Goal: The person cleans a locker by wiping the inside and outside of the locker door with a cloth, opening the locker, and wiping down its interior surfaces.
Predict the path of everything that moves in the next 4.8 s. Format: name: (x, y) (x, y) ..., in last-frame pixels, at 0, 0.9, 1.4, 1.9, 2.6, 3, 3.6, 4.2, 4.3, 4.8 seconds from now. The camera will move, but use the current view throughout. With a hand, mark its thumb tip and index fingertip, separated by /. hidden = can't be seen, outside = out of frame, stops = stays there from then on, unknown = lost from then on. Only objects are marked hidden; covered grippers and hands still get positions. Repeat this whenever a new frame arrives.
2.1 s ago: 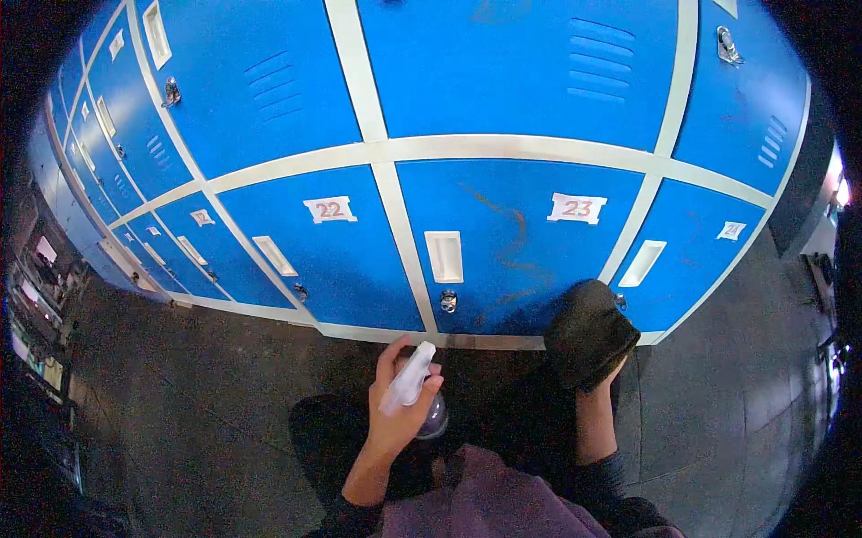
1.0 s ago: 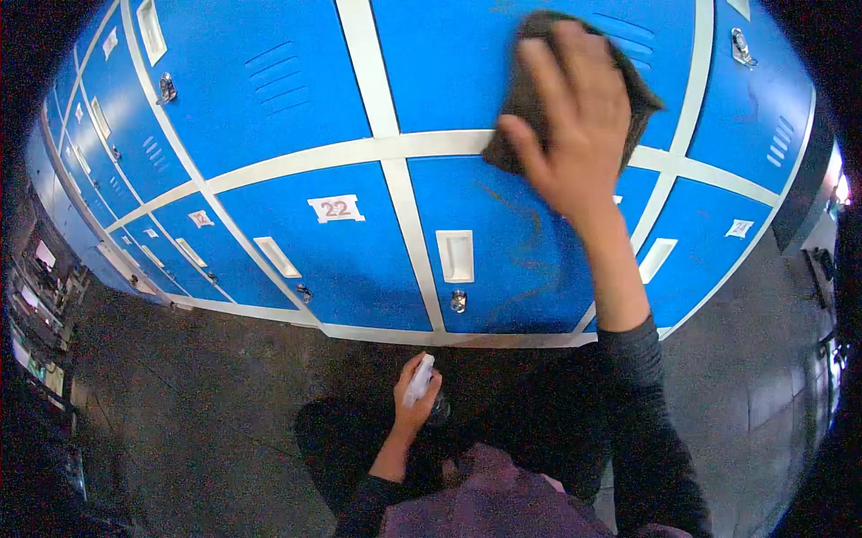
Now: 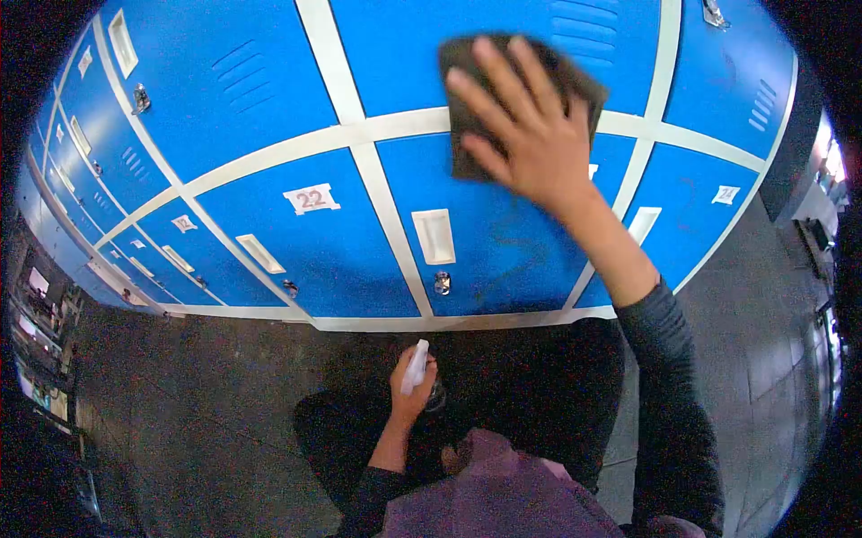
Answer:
clear spray bottle with white nozzle: (422, 375) (429, 356) (452, 360) (451, 371) (447, 376) stops
dark cleaning cloth: (519, 105) (487, 162) (488, 204) (493, 301) (528, 269) (645, 131) (534, 296) (607, 165) (582, 213) (537, 263)
left hand: (433, 363)/(426, 350) (445, 344)/(424, 316) (466, 350)/(451, 327) (457, 357)/(442, 342) (451, 358)/(433, 344) stops
right hand: (473, 139)/(454, 76) (458, 188)/(454, 132) (456, 233)/(444, 193) (484, 321)/(460, 306) (510, 283)/(510, 251) (612, 117)/(661, 86) (513, 294)/(548, 278) (569, 162)/(614, 122) (548, 215)/(585, 180) (504, 272)/(523, 239)

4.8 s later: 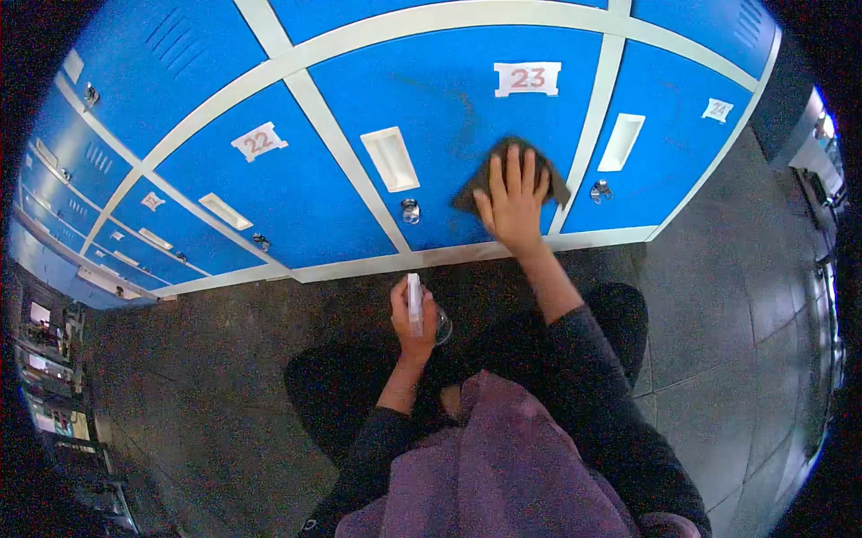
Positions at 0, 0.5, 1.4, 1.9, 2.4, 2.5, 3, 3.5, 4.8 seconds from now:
dark cleaning cloth: (510, 182) (491, 68) (448, 73) (469, 182) (463, 174) (438, 125) (464, 187) (394, 237) (577, 380)
blue locker door number 23: (461, 141) (461, 141) (461, 141) (461, 141) (461, 141) (461, 141) (461, 141) (461, 137) (622, 227)
right hand: (475, 193)/(492, 156) (446, 68)/(462, 9) (400, 88)/(396, 30) (437, 202)/(425, 170) (430, 201)/(415, 165) (402, 153)/(382, 106) (440, 215)/(417, 184) (405, 225)/(398, 206) (611, 328)/(598, 311)

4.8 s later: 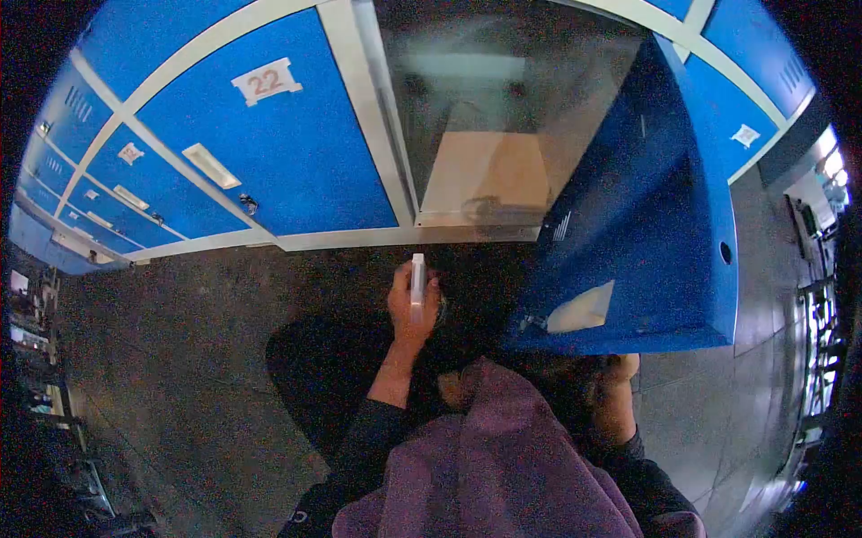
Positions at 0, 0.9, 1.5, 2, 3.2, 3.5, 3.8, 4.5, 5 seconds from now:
clear spray bottle with white nozzle: (423, 286) (427, 258) (435, 258) (429, 290) (426, 290) (421, 300) (426, 304) (436, 283) (446, 274)
dark cleaning cloth: (582, 377) (585, 380) (588, 405) (631, 361) (607, 368) (636, 363) (624, 390) (503, 419) (496, 425)
blue locker door number 23: (640, 229) (662, 248) (662, 273) (643, 222) (646, 232) (669, 221) (670, 233) stops
left hand: (435, 277)/(418, 264) (439, 246)/(428, 232) (447, 253)/(439, 236) (432, 272)/(422, 265) (434, 285)/(421, 267) (434, 289)/(418, 274) (432, 290)/(417, 268) (438, 264)/(416, 242) (452, 248)/(437, 234)
right hand: (621, 328)/(607, 309) (647, 342)/(632, 329) (652, 352)/(634, 341) (638, 338)/(603, 334) (682, 319)/(670, 295) (701, 313)/(686, 286) (663, 370)/(652, 349) (524, 395)/(497, 397) (521, 400)/(497, 404)

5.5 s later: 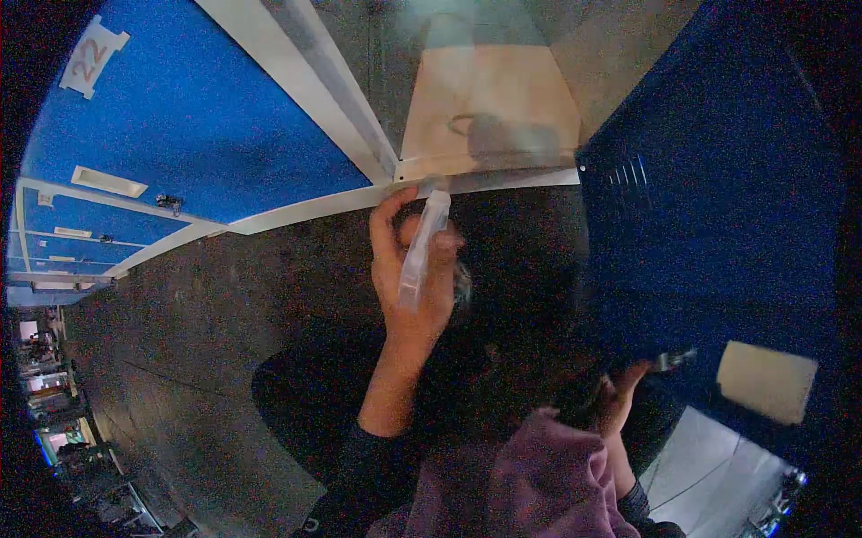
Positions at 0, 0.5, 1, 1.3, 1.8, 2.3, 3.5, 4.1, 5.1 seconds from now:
clear spray bottle with white nozzle: (431, 256) (441, 261) (441, 257) (425, 257) (452, 241) (460, 208) (425, 254) (427, 249) (462, 244)
dark cleaning cloth: (582, 390) (626, 332) (620, 323) (612, 321) (609, 326) (594, 316) (502, 135) (509, 126) (499, 15)
blue locker door number 23: (714, 235) (724, 187) (730, 208) stops
left hand: (448, 228)/(410, 195) (457, 227)/(423, 198) (457, 222)/(425, 200) (435, 213)/(403, 202) (474, 189)/(445, 180) (479, 163)/(448, 152) (452, 238)/(410, 207) (454, 234)/(409, 202) (485, 244)/(442, 206)
right hand: (644, 361)/(619, 331) (690, 315)/(662, 289) (686, 308)/(658, 284) (671, 309)/(651, 290) (672, 301)/(647, 271) (646, 296)/(613, 268) (485, 142)/(484, 117) (448, 109)/(495, 80) outside

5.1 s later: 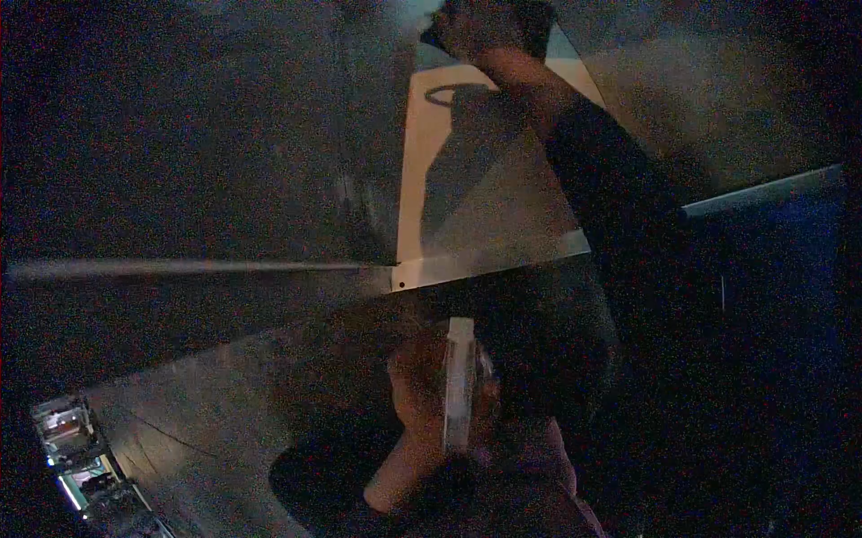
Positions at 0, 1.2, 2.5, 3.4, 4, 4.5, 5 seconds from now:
clear spray bottle with white nozzle: (459, 383) (483, 381) (512, 356) (558, 454) (561, 436) (543, 438) (517, 424)
dark cleaning cloth: (492, 27) (444, 60) (486, 121) (546, 160) (556, 207) (537, 84) (561, 200)
left hand: (486, 375)/(433, 338) (502, 388)/(465, 343) (537, 340)/(493, 305) (582, 440)/(548, 414) (582, 421)/(552, 397) (557, 427)/(531, 401) (538, 410)/(503, 388)
right hand: (436, 7)/outside (401, 57)/(411, 23) (445, 122)/(454, 82) (492, 171)/(510, 122) (511, 201)/(516, 154) (488, 72)/(501, 41) (519, 190)/(532, 150)

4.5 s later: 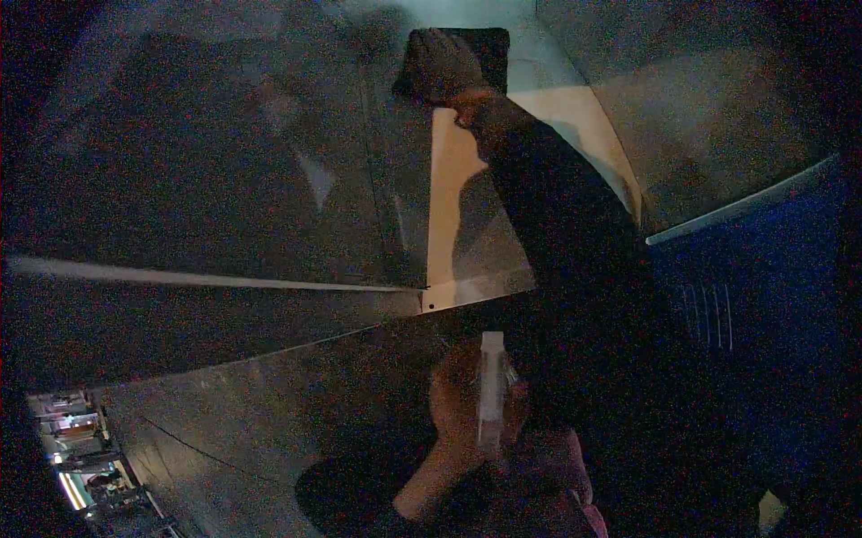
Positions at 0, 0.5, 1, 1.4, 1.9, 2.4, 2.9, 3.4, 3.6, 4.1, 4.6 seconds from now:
clear spray bottle with white nozzle: (493, 393) (454, 369) (475, 361) (468, 382) (464, 374) (460, 370) (469, 378) (466, 376) (465, 372) (466, 374) (470, 377)
dark cleaning cloth: (455, 65) (480, 151) (523, 179) (487, 79) (505, 105) (550, 229) (549, 187) (546, 152) (545, 140) (568, 214) (527, 80)
left hand: (511, 381)/(473, 348) (477, 354)/(430, 325) (498, 347)/(456, 316) (492, 374)/(457, 337) (492, 364)/(452, 331) (482, 356)/(441, 328) (488, 361)/(454, 336) (493, 366)/(457, 334) (491, 359)/(452, 331) (493, 361)/(448, 331) (494, 367)/(453, 338)
right hand: (411, 65)/(416, 37) (437, 148)/(441, 113) (478, 165)/(483, 127) (442, 79)/(450, 56) (463, 110)/(470, 78) (503, 227)/(521, 180) unknown

